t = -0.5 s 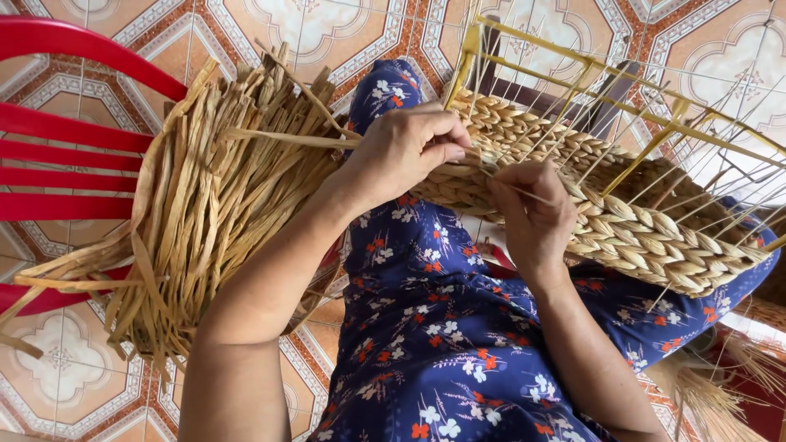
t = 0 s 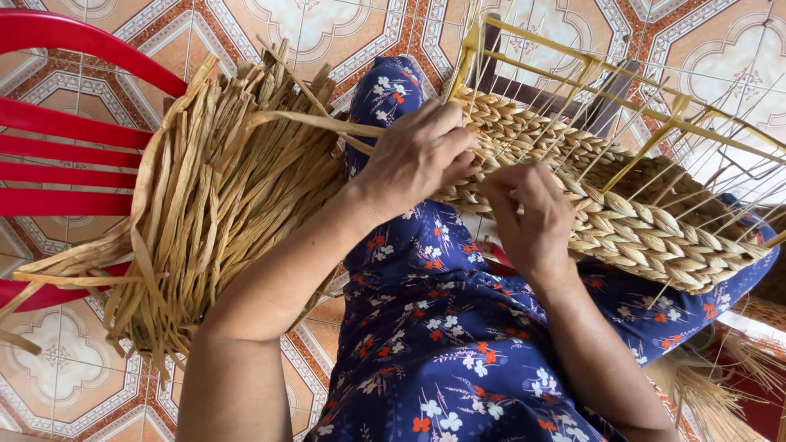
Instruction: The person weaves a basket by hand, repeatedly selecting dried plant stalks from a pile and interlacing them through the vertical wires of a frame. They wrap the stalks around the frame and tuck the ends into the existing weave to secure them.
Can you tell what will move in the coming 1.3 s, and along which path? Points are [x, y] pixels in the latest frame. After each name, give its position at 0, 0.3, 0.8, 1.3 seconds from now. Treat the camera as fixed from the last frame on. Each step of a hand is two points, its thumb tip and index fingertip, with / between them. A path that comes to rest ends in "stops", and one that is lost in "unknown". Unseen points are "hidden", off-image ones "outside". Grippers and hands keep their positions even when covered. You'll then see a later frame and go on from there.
long dried plant stalk: [359, 129] [360, 140] [347, 140] [380, 95]
left hand: [471, 148]/[461, 143] [447, 167]/[452, 149] [446, 141]/[444, 141] [451, 133]/[445, 134]
right hand: [486, 183]/[493, 182] [494, 126]/[497, 124] [534, 134]/[520, 148] [472, 143]/[482, 134]

